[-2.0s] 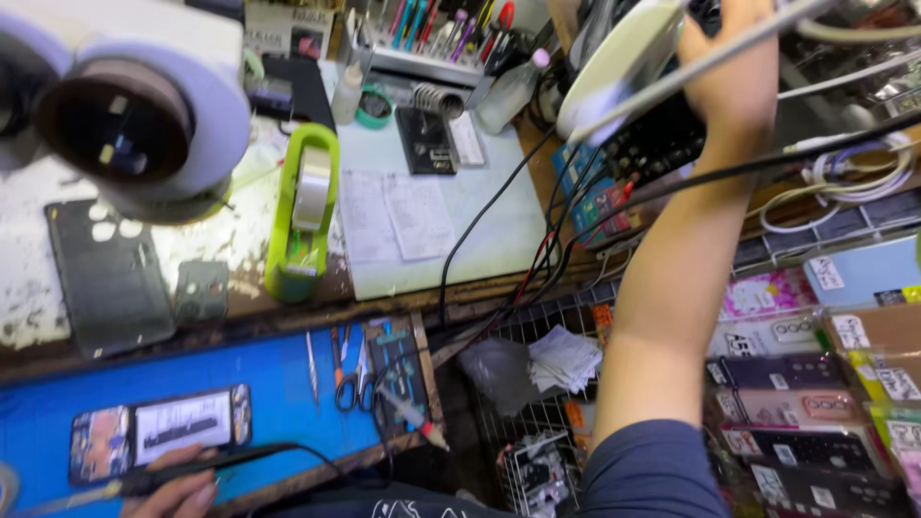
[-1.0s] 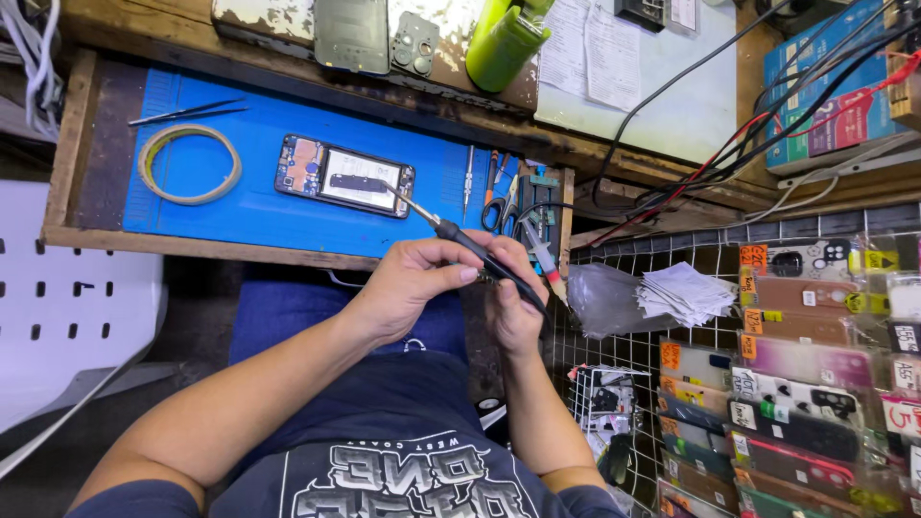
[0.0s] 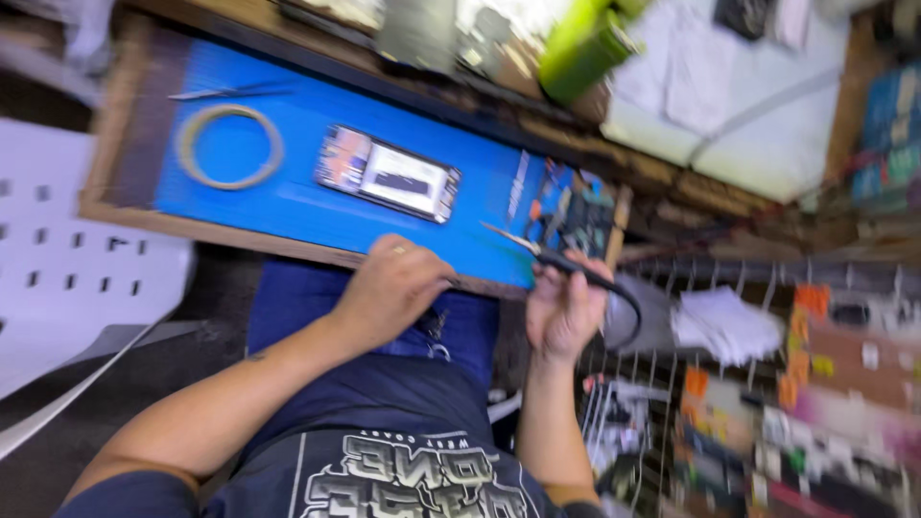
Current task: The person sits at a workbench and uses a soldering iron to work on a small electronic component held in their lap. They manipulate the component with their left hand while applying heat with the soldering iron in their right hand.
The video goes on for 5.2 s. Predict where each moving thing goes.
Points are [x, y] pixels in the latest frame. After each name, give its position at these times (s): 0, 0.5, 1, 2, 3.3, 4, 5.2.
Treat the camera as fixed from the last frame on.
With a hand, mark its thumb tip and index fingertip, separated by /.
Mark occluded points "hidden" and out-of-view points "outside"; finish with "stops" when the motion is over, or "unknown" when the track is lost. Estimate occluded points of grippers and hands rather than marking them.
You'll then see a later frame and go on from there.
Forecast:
black-handled soldering iron: [555, 260] [537, 226] [530, 239] [524, 244] [522, 240] stops
left hand: [443, 288]/[447, 276] [412, 242]/[412, 222] [414, 242]/[410, 224] [411, 239]/[407, 223] [409, 241]/[404, 232] stops
right hand: [580, 277]/[591, 261] [572, 225]/[570, 219] [569, 237]/[570, 233] [562, 242]/[567, 238] [559, 235]/[564, 232] [559, 231]/[560, 231] [553, 219]/[557, 222]

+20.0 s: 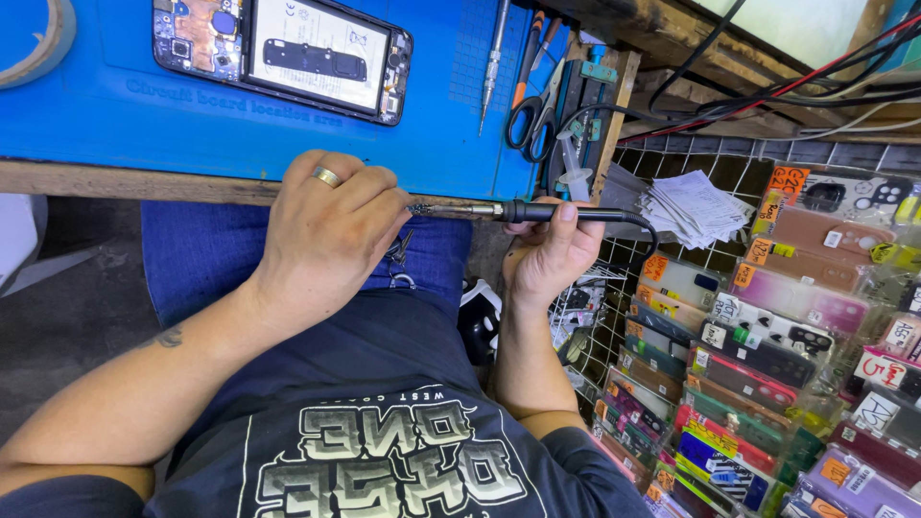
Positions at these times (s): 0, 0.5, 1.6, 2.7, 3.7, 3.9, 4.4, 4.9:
black-handled soldering iron: [527, 211] [528, 212] [529, 213] [542, 210] [549, 205] [550, 203] [547, 201] [509, 235]
small blue circuit board: [416, 209] [416, 209] [418, 209] [418, 205] [468, 188] [457, 188] [383, 242] [382, 213]
left hand: [405, 219]/[403, 205] [405, 219]/[403, 205] [405, 219]/[403, 205] [408, 217]/[400, 201] [446, 212]/[438, 183] [433, 213]/[425, 186] [376, 249]/[372, 248] [373, 226]/[371, 213]
right hand: [571, 206]/[565, 206] [570, 206]/[564, 207] [574, 207]/[567, 207] [591, 214]/[578, 209] [600, 213]/[583, 204] [599, 213]/[583, 205] [571, 219]/[583, 202] [523, 250]/[543, 229]

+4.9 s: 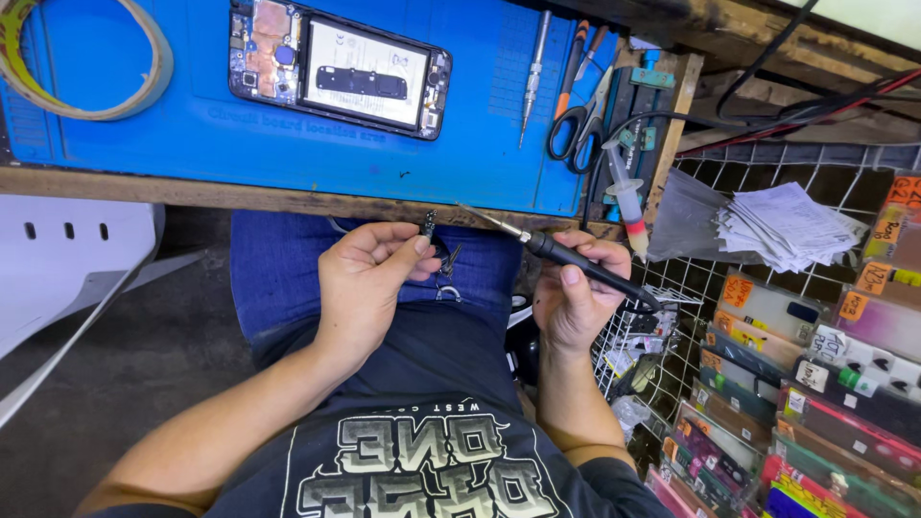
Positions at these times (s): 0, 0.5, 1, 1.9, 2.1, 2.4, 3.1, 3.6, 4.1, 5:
black-handled soldering iron: [555, 252] [537, 256] [537, 257] [510, 215] [498, 214] [500, 187] [486, 176] [555, 231] [535, 252] [529, 254]
small blue circuit board: [427, 229] [425, 229] [424, 234] [449, 250] [447, 249] [438, 231] [433, 233] [422, 215] stops
left hand: [418, 241]/[418, 228] [420, 244]/[418, 236] [422, 246]/[420, 241] [443, 258]/[445, 258] [440, 256]/[446, 257] [411, 254]/[408, 229] [403, 246]/[408, 227] [397, 229]/[394, 215] stops
right hand: [570, 268]/[592, 247] [552, 274]/[572, 252] [555, 275]/[574, 252] [450, 273]/[499, 251] [452, 269]/[491, 247] [464, 256]/[493, 218] [461, 240]/[478, 199] [572, 264]/[584, 230] [566, 268]/[555, 241] [556, 267]/[546, 240]

